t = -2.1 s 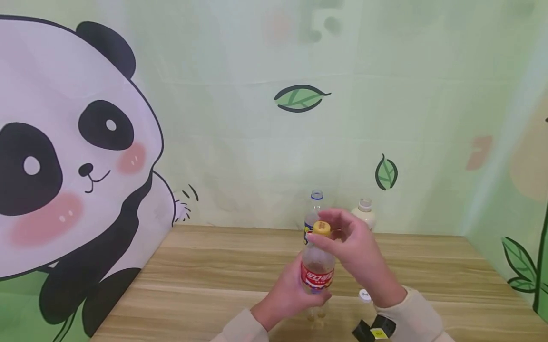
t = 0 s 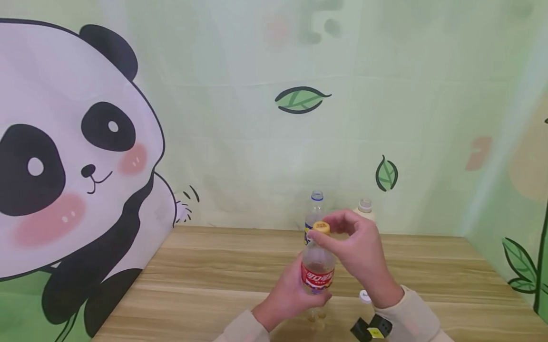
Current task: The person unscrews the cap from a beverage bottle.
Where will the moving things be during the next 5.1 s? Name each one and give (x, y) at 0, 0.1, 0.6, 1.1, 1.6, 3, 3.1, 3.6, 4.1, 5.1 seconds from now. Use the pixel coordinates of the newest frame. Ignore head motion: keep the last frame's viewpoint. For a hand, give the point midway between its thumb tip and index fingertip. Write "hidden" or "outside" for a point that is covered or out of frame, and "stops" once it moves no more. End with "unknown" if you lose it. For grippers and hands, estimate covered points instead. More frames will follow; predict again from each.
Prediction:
clear Coca-Cola bottle with red label: (317, 275) (317, 275) (317, 275) (318, 275) (317, 275) (287, 247) (284, 243) (277, 230) (269, 223) (272, 225)
yellow bottle cap: (321, 228) (320, 227) (320, 227) (323, 227) (322, 226) (309, 238) (304, 243) (290, 259) (277, 276) (272, 286)
left hand: (322, 266) (322, 266) (322, 265) (323, 265) (322, 266) (291, 240) (287, 236) (280, 226) (272, 220) (273, 221)
right hand: (310, 223) (309, 222) (309, 221) (311, 221) (310, 222) (300, 234) (296, 239) (283, 253) (271, 270) (269, 281)

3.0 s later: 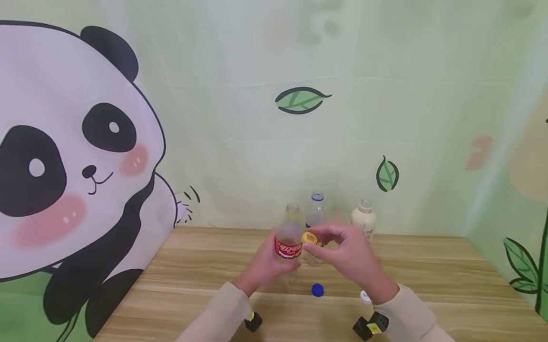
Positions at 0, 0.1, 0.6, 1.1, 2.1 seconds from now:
clear Coca-Cola bottle with red label: (288, 248) (284, 243) (277, 230) (269, 223) (272, 225)
yellow bottle cap: (309, 238) (305, 243) (290, 260) (277, 277) (272, 286)
left hand: (291, 240) (287, 237) (281, 227) (272, 220) (274, 221)
right hand: (300, 235) (296, 239) (283, 254) (271, 271) (269, 282)

